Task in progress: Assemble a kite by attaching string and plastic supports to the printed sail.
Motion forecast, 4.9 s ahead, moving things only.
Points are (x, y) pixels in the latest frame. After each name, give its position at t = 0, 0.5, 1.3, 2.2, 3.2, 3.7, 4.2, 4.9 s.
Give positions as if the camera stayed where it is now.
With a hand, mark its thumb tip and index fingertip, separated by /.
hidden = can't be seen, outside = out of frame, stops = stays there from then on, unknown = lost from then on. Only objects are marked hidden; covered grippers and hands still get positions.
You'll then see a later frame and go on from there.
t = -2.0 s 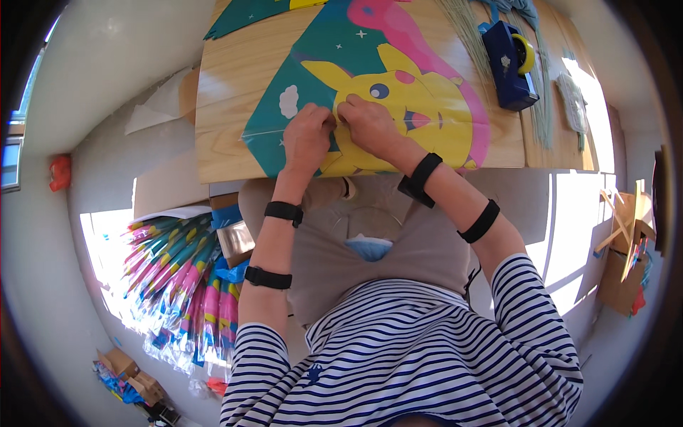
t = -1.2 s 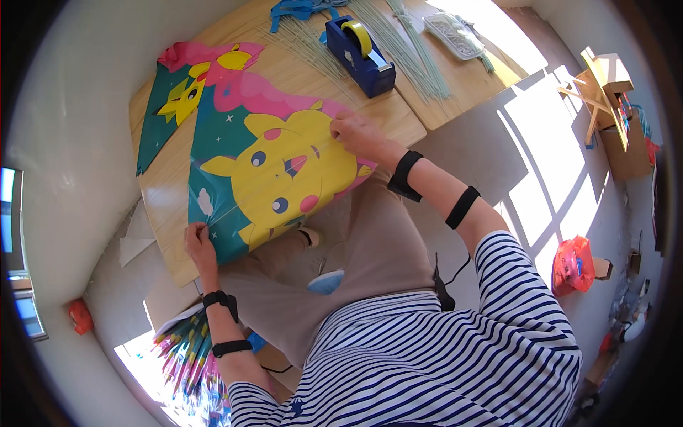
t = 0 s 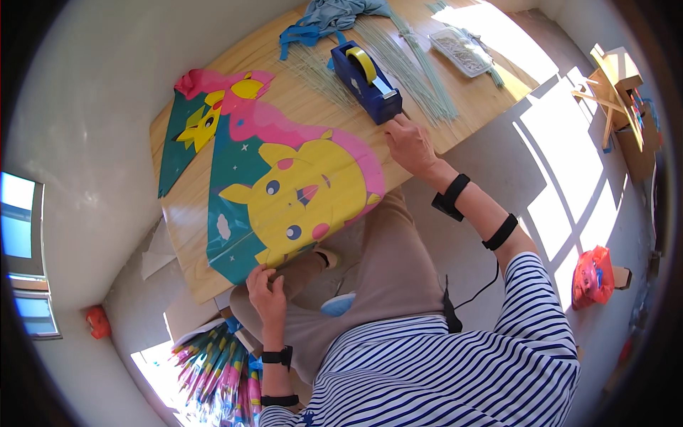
teal and pink Pikachu kite sail: (286, 195) (284, 196) (283, 197) (273, 200) (234, 211) (229, 209) (242, 231) (228, 241)
left hand: (279, 281)/(270, 271) (268, 266)/(242, 253) (261, 265)/(238, 252) (227, 274)/(225, 274) (230, 272)/(232, 272) (228, 276)/(228, 275) (203, 291)/(198, 291) (200, 278)/(201, 276)
right hand: (388, 136)/(389, 132) (335, 190)/(331, 170) (341, 193)/(334, 174) (328, 172)/(322, 158) (217, 247)/(214, 244) (218, 245)/(216, 242) (212, 260)/(210, 253) (206, 270)/(203, 263)

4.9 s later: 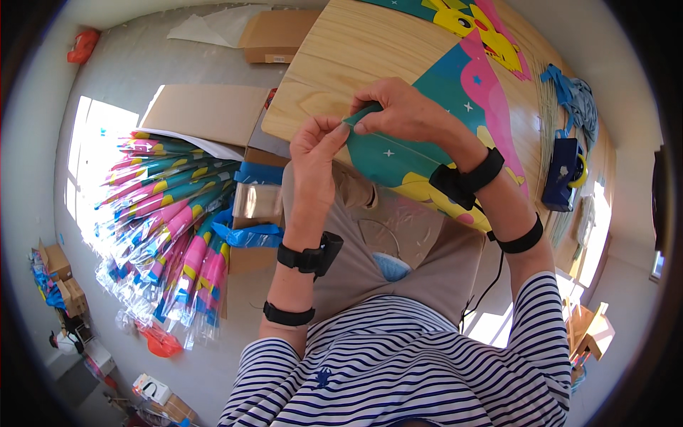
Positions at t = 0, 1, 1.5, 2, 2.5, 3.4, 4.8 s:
teal and pink Pikachu kite sail: (443, 149) (464, 167) (506, 170) (592, 243) (432, 171) (433, 176) (437, 181)
left hand: (342, 125)/(342, 123) (351, 126)/(354, 126) (439, 126)/(448, 77) (533, 99)/(534, 62) (378, 95)/(377, 93) (425, 162)/(443, 135) (434, 143)/(446, 125)
right hand: (363, 127)/(361, 116) (374, 189)/(387, 181) (527, 297)/(548, 288) (643, 262)/(637, 259) (513, 145)/(516, 151) (564, 191)/(561, 194) (551, 205)/(553, 203)

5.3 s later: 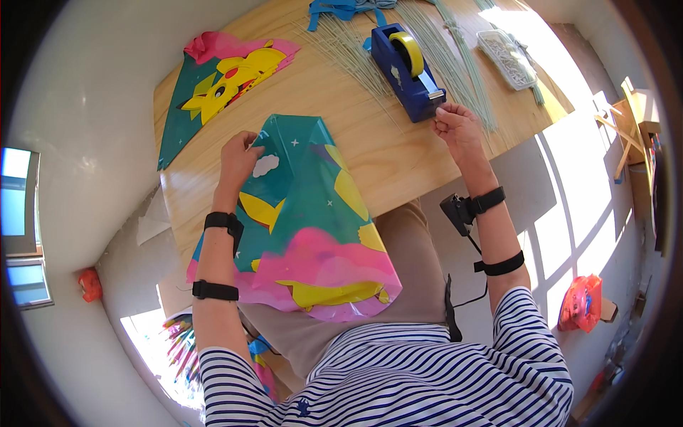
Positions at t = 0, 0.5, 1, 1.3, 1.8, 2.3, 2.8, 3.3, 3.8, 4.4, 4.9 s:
teal and pink Pikachu kite sail: (301, 219) (305, 217) (306, 212) (301, 210) (286, 239) (278, 241) (278, 236) (276, 234) (280, 244) (276, 255) (279, 259)
strip of clear tape: (439, 100) (437, 105) (441, 118) (334, 95) (268, 115) (262, 113) (265, 110) (275, 115) (284, 120) (260, 136) (272, 151)
left hand: (261, 149)/(255, 138) (262, 135)/(258, 133) (266, 119)/(267, 115) (273, 116)/(275, 107) (275, 133)/(277, 113) (275, 128)/(276, 107) (273, 119)/(276, 104) (272, 112)/(276, 98) (289, 131)/(286, 137) (273, 151)/(269, 157) (262, 149)/(259, 147)
right hand: (438, 108)/(441, 107) (441, 110)/(441, 109) (443, 123)/(445, 123) (349, 94)/(342, 89) (272, 98)/(244, 103) (268, 90)/(237, 106) (257, 93)/(229, 107) (250, 99)/(226, 109) (256, 65)/(242, 57) (276, 135)/(264, 126) (277, 142)/(288, 134)

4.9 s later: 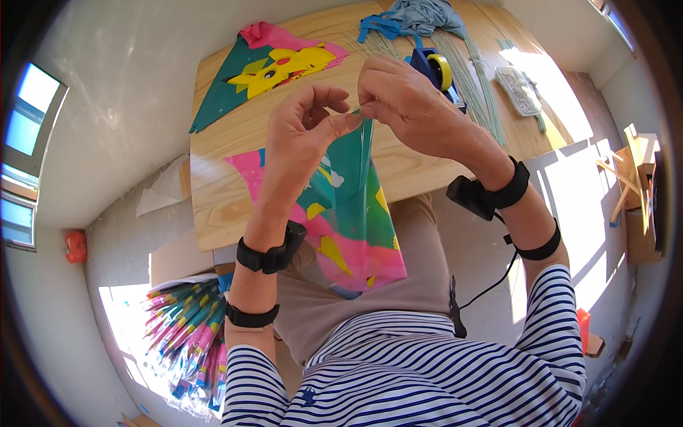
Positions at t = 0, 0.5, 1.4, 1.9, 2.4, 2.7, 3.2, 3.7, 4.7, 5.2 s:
teal and pink Pikachu kite sail: (341, 208) (333, 214) (359, 165) (269, 166) (277, 168) (274, 167) (250, 188) (268, 172) (265, 164) (272, 172)
left hand: (353, 109)/(349, 107) (341, 114)/(339, 119) (360, 193)/(319, 138) (234, 186)/(236, 177) (216, 180)/(205, 166) (293, 164)/(300, 145) (113, 226)/(111, 222) (302, 219)/(282, 182) (273, 211)/(259, 172) (342, 187)/(341, 168)
right hand: (367, 106)/(378, 102) (358, 114)/(365, 112) (460, 53)/(449, 51) (294, 105)/(301, 90) (349, 173)/(348, 148) (347, 174)/(348, 147) (369, 182)/(374, 154) (381, 184)/(388, 157) (419, 129)/(421, 129) (409, 215)/(412, 216)

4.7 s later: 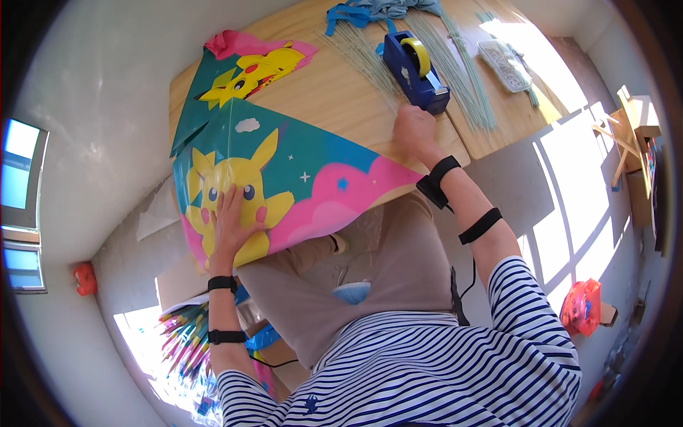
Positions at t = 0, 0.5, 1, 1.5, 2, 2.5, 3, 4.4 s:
teal and pink Pikachu kite sail: (245, 181) (248, 196) (243, 188) (259, 183) (256, 183) (259, 183) stops
thin pale plastic support rod: hidden (330, 175) (323, 148) (329, 154) (326, 152) (322, 147) (331, 149) (339, 146)
left hand: (261, 227)/(241, 190) (322, 200)/(318, 181) (306, 188)/(302, 177) (315, 154)/(313, 148) (315, 148)/(311, 143) (312, 146)/(311, 142) (318, 144)/(318, 141) (326, 142)/(322, 142)
right hand: (400, 121)/(403, 121) (397, 219)/(401, 219) (390, 171)/(394, 167) (422, 178)/(427, 173) stops

